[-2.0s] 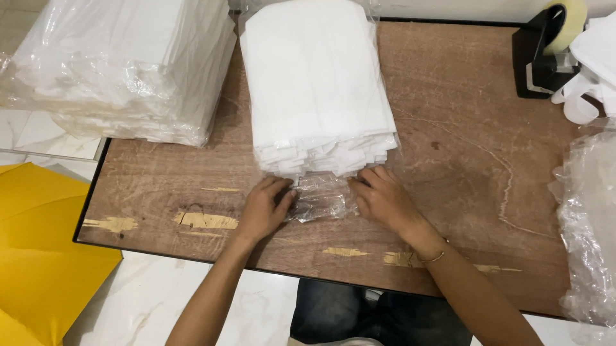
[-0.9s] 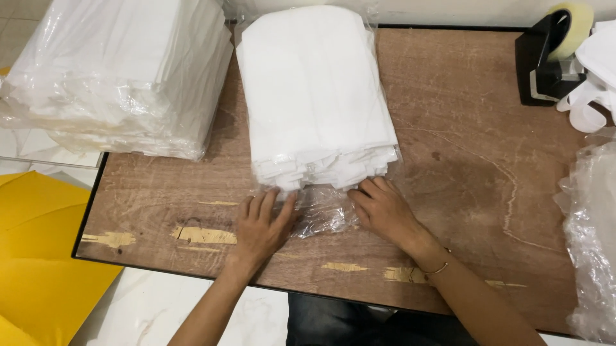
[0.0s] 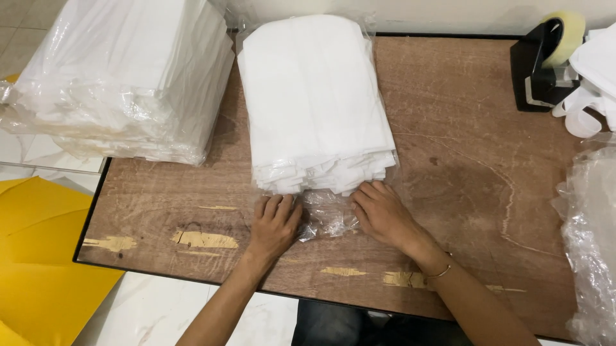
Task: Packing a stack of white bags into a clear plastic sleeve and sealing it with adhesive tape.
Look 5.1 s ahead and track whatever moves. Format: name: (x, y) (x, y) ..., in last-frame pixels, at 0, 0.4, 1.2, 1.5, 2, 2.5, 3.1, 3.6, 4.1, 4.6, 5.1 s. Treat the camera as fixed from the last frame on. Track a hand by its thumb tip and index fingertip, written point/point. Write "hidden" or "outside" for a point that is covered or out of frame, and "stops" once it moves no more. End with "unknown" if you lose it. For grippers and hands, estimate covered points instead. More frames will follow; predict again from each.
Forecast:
left hand: (300, 210)/(300, 203) (294, 216)/(300, 211) (313, 249)/(302, 210) (307, 265)/(300, 212) (306, 243)/(300, 213) (290, 219)/(295, 213) (288, 212)/(288, 215) (285, 216)/(287, 209) (281, 196)/(281, 193) (283, 185)/(278, 182) (279, 169)/(275, 173)
right hand: (353, 207)/(354, 206) (353, 206)/(355, 208) (353, 244)/(350, 200) (357, 227)/(352, 205) (373, 211)/(360, 208) (359, 201)/(362, 203) (360, 199)/(363, 196) (356, 195)/(360, 192) (360, 189)/(364, 186) (350, 174)/(362, 169) (352, 161)/(362, 161)

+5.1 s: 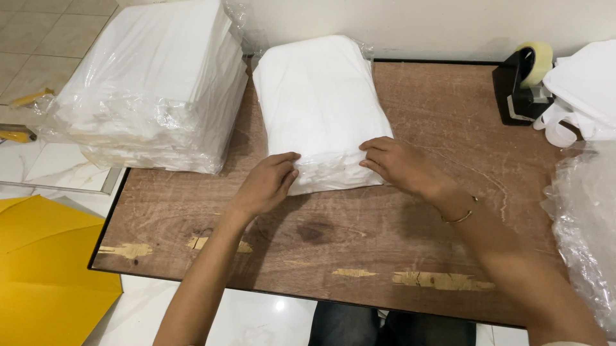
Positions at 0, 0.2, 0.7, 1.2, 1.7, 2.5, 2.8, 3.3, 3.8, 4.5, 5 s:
stack of white bags in clear plastic sleeve: (321, 114) (323, 113) (320, 113) (320, 111) (322, 111) (321, 112) (325, 118) (328, 126) (331, 124) (327, 125) (325, 131)
left hand: (299, 173)/(294, 177) (298, 173)/(294, 179) (296, 171)/(290, 180) (293, 162)/(291, 171) (294, 159)/(294, 166) (298, 166)/(295, 173) (302, 194)/(296, 197) (241, 102)/(242, 104) (246, 61)/(257, 68) (258, 161)/(246, 135) (327, 214)/(326, 210)
right hand: (364, 164)/(373, 165) (367, 180)/(380, 171) (369, 160)/(379, 160) (367, 143)/(372, 150) (364, 144)/(371, 146) (369, 149)/(375, 157) (373, 182)/(380, 184) (415, 74)/(402, 77) (388, 61)/(376, 59) (403, 159)/(411, 140) (321, 231)/(323, 228)

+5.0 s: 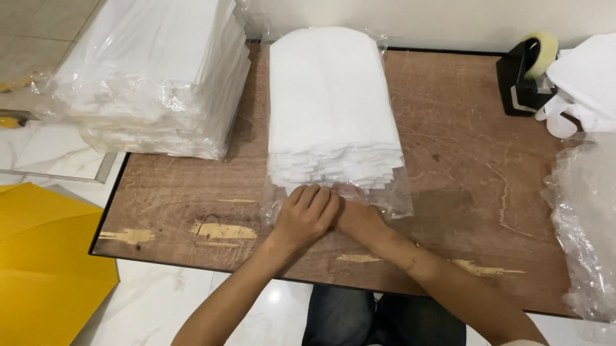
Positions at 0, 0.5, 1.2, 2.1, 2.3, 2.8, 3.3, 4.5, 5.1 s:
left hand: (335, 198)/(334, 195) (330, 218)/(330, 211) (327, 217)/(327, 212) (322, 202)/(325, 201) (324, 200)/(327, 197) (322, 198)/(329, 191) (326, 206)/(329, 195) (308, 205)/(312, 199) (308, 212)/(314, 204)
right hand: (327, 216)/(329, 214) (340, 189)/(334, 175) (322, 218)/(319, 191) (337, 236)/(335, 222) (354, 197)/(349, 193) (342, 208)/(337, 193) (339, 192)/(341, 187) (350, 196)/(345, 192) (357, 212)/(356, 197)

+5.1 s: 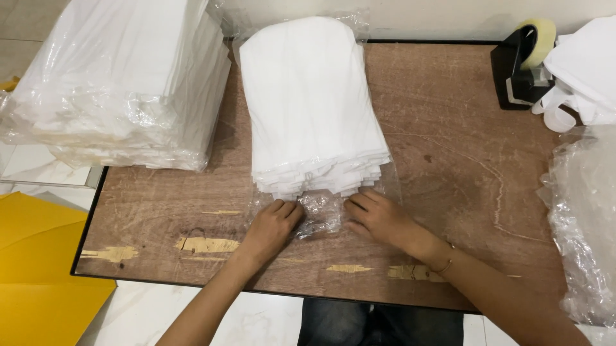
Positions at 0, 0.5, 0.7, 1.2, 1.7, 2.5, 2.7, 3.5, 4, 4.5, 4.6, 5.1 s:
stack of white bags in clear plastic sleeve: (314, 113) (315, 114) (314, 113) (311, 110) (308, 107) (311, 105) (310, 103) (309, 97) stops
left hand: (294, 221)/(300, 212) (309, 256)/(300, 215) (297, 235)/(297, 215) (283, 210)/(291, 206) (286, 207)/(290, 207) (284, 189)/(282, 188) (288, 182)/(283, 179) (281, 162)/(278, 162) (282, 156)/(280, 158) (281, 156)/(279, 157) (280, 156)/(279, 157) (279, 151)/(276, 159)
right hand: (345, 222)/(343, 206) (354, 219)/(358, 213) (356, 202)/(359, 203) (349, 202)/(357, 199) (345, 182)/(356, 177) (346, 175)/(355, 173) (348, 172)/(357, 168) (347, 149)/(354, 151) (353, 148)/(360, 144) (358, 161)/(368, 154) (352, 157)/(364, 151) (356, 136)/(366, 143)

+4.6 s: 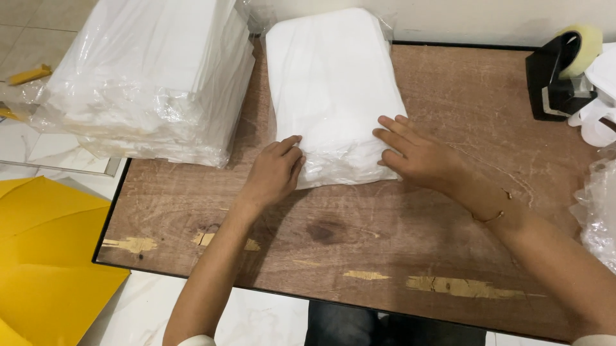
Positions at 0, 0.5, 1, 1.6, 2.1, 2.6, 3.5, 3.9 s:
left hand: (304, 157)/(302, 158) (303, 152)/(299, 160) (301, 151)/(299, 157) (304, 151)/(301, 152) (301, 143)/(296, 146) (307, 147)/(305, 143) (361, 149)/(350, 147) (357, 141)/(345, 143)
right hand: (378, 162)/(391, 156) (383, 141)/(393, 148) (385, 145)/(396, 144) (388, 135)/(393, 137) (382, 131)/(386, 134) (381, 131)/(388, 136) (387, 132)/(391, 136) (391, 129)/(396, 133)

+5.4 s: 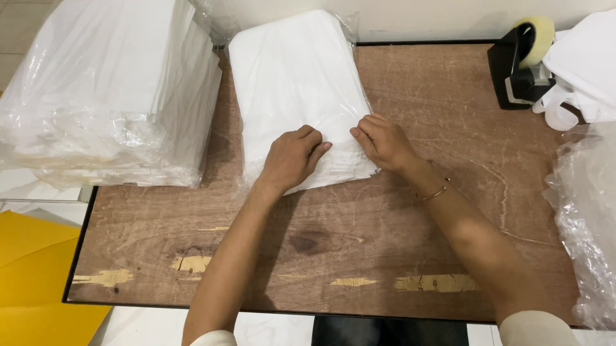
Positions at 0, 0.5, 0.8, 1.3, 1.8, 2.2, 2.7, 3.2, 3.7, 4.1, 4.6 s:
stack of white bags in clear plastic sleeve: (300, 104) (302, 104) (305, 105) (313, 102) (316, 99) (318, 101) (312, 103) stops
black tape dispenser with tape roll: (521, 65) (521, 65) (521, 65) (521, 65) (528, 61) (527, 59) (486, 76) (471, 79) (394, 89) stops
right hand: (353, 129)/(366, 142) (369, 120)/(381, 139) (402, 106)/(410, 126) (560, 77)/(562, 82) (541, 70)/(544, 80) (522, 74)/(547, 77) (489, 84)/(504, 86) (469, 101)/(497, 86) (401, 102)/(417, 98) (413, 94)/(417, 87) (419, 106)/(433, 101)

